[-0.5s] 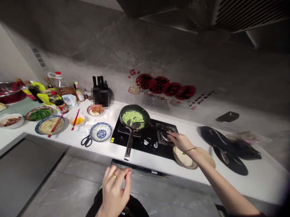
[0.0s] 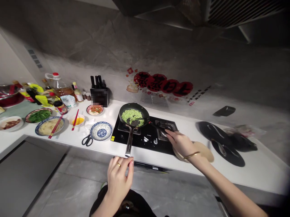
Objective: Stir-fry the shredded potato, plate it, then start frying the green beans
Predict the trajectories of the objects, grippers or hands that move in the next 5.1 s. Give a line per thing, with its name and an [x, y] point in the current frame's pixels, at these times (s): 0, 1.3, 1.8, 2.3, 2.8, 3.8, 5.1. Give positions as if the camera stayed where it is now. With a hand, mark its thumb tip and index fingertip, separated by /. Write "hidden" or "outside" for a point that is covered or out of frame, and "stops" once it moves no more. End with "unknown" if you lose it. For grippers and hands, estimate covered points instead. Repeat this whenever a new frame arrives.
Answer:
black spatula with red band: [150, 123] [136, 129] [138, 118] [144, 121] [136, 118] [140, 122] [111, 106]
left hand: [131, 160]/[135, 157] [89, 148]/[94, 145] [96, 142]/[100, 139] [107, 142]/[112, 139] [103, 144]/[108, 141] [107, 145]/[111, 142] [68, 114]/[72, 113]
right hand: [167, 134]/[164, 130] [146, 136]/[145, 134] [144, 113]/[144, 115] [155, 129]/[153, 127] [140, 120]/[141, 118] [147, 125]/[146, 124] [95, 124]/[99, 124]

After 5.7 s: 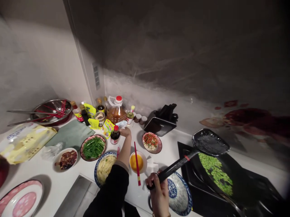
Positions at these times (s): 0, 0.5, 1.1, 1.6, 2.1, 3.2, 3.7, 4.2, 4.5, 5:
black spatula with red band: [187, 158] [179, 145] [197, 149] outside outside outside outside outside outside outside
white and teal salt packet: [126, 130] [128, 128] [148, 143] [191, 195] [269, 185] [256, 155] [258, 152] [251, 148] [246, 146] [236, 147]
right hand: [155, 175]/[158, 175] [154, 163]/[156, 163] [160, 168]/[167, 163] outside outside outside outside outside outside outside

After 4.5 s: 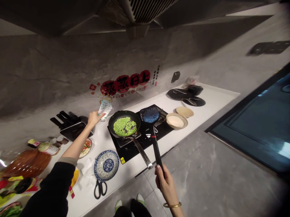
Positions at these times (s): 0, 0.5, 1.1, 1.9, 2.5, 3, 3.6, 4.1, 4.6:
black spatula with red band: [154, 136] [153, 136] [157, 138] [152, 136] [157, 137] [155, 135] [66, 125] [57, 145] [105, 137]
white and teal salt packet: [105, 109] [104, 113] [114, 107] [105, 118] [112, 108] [108, 111] [64, 158] [48, 162] [44, 170]
left hand: [105, 114]/[101, 115] [103, 116]/[99, 117] [113, 111]/[110, 112] [103, 122]/[101, 122] [110, 113]/[107, 113] [108, 114]/[108, 116] [60, 162]/[66, 158] [44, 164]/[47, 164] [65, 165]/[61, 164]
right hand: [157, 166]/[156, 172] [157, 165]/[156, 171] [160, 167]/[159, 172] [157, 165]/[156, 171] [161, 166]/[160, 172] [160, 164]/[160, 171] [69, 147]/[72, 147] [60, 164]/[67, 162] [113, 159]/[119, 150]

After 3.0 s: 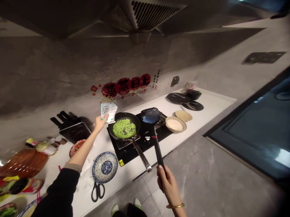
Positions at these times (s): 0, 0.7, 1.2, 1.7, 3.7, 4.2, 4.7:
black spatula with red band: [155, 137] [66, 125] [56, 145] [105, 138] [133, 134] [139, 135] [143, 139]
white and teal salt packet: [108, 112] [63, 158] [45, 161] [40, 170] stops
left hand: [109, 115]/[108, 117] [59, 162]/[64, 158] [41, 164]/[44, 164] [63, 165]/[59, 164] [157, 173]/[143, 166] [161, 178]/[146, 166] [173, 148]/[162, 134]
right hand: [159, 166]/[159, 173] [68, 147]/[71, 147] [58, 164]/[65, 163] [113, 160]/[118, 151] [144, 136]/[143, 136] [148, 134]/[147, 133] [156, 146]/[150, 141]

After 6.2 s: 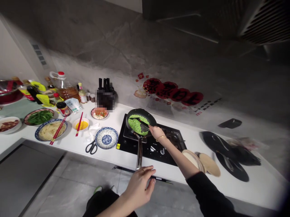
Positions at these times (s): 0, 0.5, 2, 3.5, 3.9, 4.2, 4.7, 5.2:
black spatula with red band: [144, 124] [154, 136] [145, 121] hidden [155, 135] [149, 142] [155, 144] [151, 143]
left hand: [153, 180]/[158, 172] [154, 182]/[159, 174] [143, 176]/[148, 169] [184, 166]/[184, 155] [164, 167]/[165, 159] [158, 165]/[157, 163] [165, 162]/[162, 164] unknown
right hand: [150, 128]/[149, 126] [170, 145]/[166, 143] [150, 126]/[149, 124] unknown

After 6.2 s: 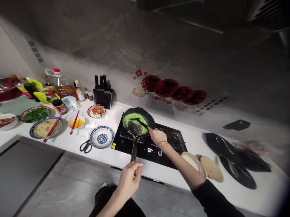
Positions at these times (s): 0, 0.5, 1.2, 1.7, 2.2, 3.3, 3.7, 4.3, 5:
black spatula with red band: [143, 124] [156, 129] [150, 121] [154, 128] [151, 129] [156, 125] [161, 133] [143, 123] [148, 124]
left hand: [141, 168]/[146, 166] [144, 164]/[149, 162] [141, 168]/[145, 165] [145, 170]/[150, 167] [145, 171]/[151, 169] [145, 166]/[149, 165] [150, 168]/[154, 165] [143, 168]/[148, 166] [143, 170]/[147, 168]
right hand: [150, 132]/[148, 128] [173, 136]/[169, 133] [155, 123]/[153, 120] [170, 132]/[165, 130] [160, 136]/[157, 132] [164, 131]/[161, 127] [178, 135]/[172, 133] [151, 128]/[148, 125] [156, 130]/[152, 127]

